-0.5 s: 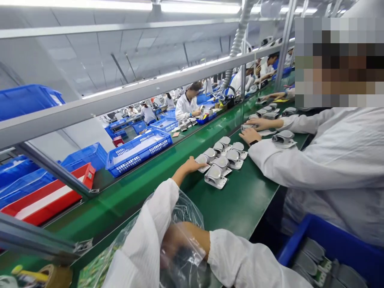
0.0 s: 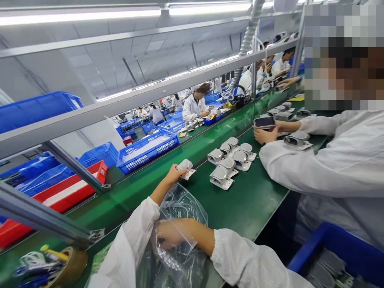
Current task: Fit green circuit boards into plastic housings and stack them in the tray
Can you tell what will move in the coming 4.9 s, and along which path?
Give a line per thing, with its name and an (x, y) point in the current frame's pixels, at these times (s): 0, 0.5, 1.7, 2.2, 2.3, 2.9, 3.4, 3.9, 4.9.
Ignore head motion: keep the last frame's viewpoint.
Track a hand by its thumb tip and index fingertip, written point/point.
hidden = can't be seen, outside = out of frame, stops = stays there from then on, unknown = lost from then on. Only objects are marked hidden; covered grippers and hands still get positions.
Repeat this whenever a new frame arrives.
grey-white plastic housing: (186, 169) (169, 181) (177, 182) (182, 185) (181, 184) (177, 181) (177, 181) (177, 183) (179, 185)
small green battery: hidden hidden hidden hidden hidden (175, 226) (184, 185) (183, 188) (183, 199)
left hand: (190, 170)/(180, 167) (165, 179)/(167, 174) (177, 186)/(175, 175) (181, 187)/(179, 176) unknown

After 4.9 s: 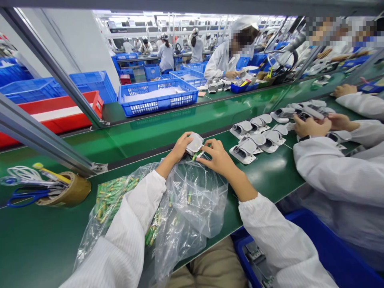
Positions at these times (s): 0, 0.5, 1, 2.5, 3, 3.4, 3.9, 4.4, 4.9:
grey-white plastic housing: (194, 143) (195, 145) (189, 137) (194, 143) stops
small green battery: (196, 157) (194, 157) (194, 154) (202, 148) stops
left hand: (194, 137)/(195, 135) (193, 135)/(195, 136) (180, 128)/(185, 130) (190, 133)/(191, 134) (189, 133)/(190, 133) (188, 132)/(188, 133) (187, 130)/(187, 132) (189, 132)/(189, 133) (189, 133)/(189, 133)
right hand: (198, 157)/(197, 151) (196, 158)/(194, 154) (200, 155)/(190, 155) (194, 151)/(199, 141) (196, 149)/(197, 141) (197, 148)/(198, 147) (202, 145)/(204, 141) (196, 148)/(200, 148) (196, 148)/(195, 149)

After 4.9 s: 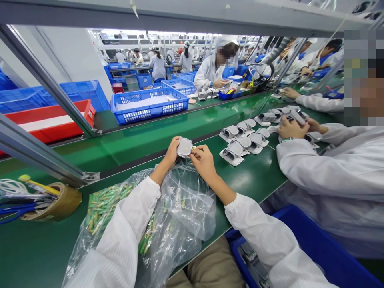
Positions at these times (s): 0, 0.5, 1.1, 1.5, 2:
left hand: (181, 139)/(181, 139) (181, 139)/(181, 139) (193, 147)/(190, 142) (179, 138)/(188, 141) (176, 136)/(185, 141)
right hand: (189, 153)/(188, 154) (190, 155)/(191, 147) (192, 156)/(191, 150) (192, 153)/(193, 150) (189, 151)/(192, 146)

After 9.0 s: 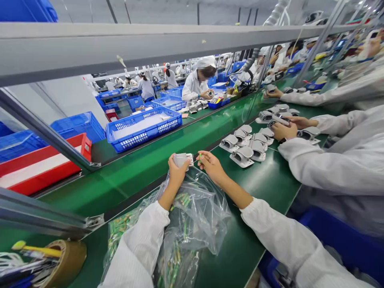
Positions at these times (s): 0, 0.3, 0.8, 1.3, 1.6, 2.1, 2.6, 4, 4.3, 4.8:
grey-white plastic housing: (183, 160) (187, 162) (187, 163) (188, 165) (189, 164) (188, 165) (187, 164) (188, 163) (189, 164) (193, 164)
small green batteries: (200, 161) (204, 161) (203, 163) (203, 166) (201, 168) (195, 168) (194, 164) (194, 162) (196, 164) (200, 163)
left hand: (188, 159)/(175, 154) (193, 163)/(180, 156) (193, 164)/(182, 157) (195, 167)/(184, 157) (196, 167)/(185, 157) (192, 163)/(181, 158) (192, 163)/(181, 158) (191, 161)/(182, 159) (194, 162)/(184, 160) (196, 163)/(185, 158)
right hand: (199, 156)/(198, 153) (198, 158)/(201, 159) (197, 161)/(198, 162) (197, 165)/(196, 166) (197, 167)/(198, 171) (201, 164)/(194, 164) (207, 162)/(201, 159) (194, 173)/(191, 169) (196, 170)/(195, 163) (194, 169)/(194, 161)

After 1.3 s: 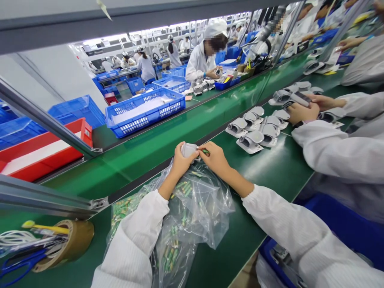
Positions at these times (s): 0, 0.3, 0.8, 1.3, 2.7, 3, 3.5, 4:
grey-white plastic housing: (190, 150) (191, 149) (189, 151) (189, 150) (189, 149) (191, 149) (195, 150) (263, 191)
small green batteries: (205, 152) (203, 154) (197, 154) (196, 150) (196, 147) (199, 150) (202, 149) hidden
left hand: (198, 153)/(185, 142) (198, 153)/(186, 143) (194, 149)/(183, 143) (194, 149)/(182, 143) (193, 146)/(183, 145) (196, 147)/(186, 145) (198, 149)/(187, 144) unknown
right hand: (199, 151)/(198, 152) (199, 153)/(200, 157) (203, 149)/(196, 150) (210, 147)/(204, 144) (196, 159)/(192, 155) (198, 155)/(198, 149) (196, 155)/(196, 146) (256, 229)/(263, 178)

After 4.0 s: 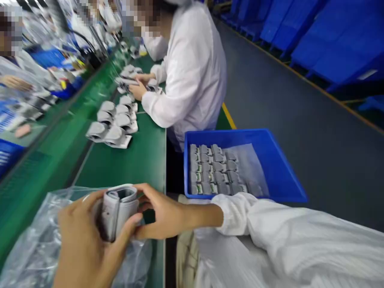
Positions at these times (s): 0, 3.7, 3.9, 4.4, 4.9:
grey-white plastic housing: (116, 138) (39, 219) (43, 219) (59, 220) (59, 219)
small green batteries: hidden (64, 256) (81, 229) (84, 198) (80, 201)
right hand: (122, 266)/(120, 194) outside/(78, 264) (45, 259)/(72, 245) (68, 198)/(76, 193) (64, 202)/(70, 199)

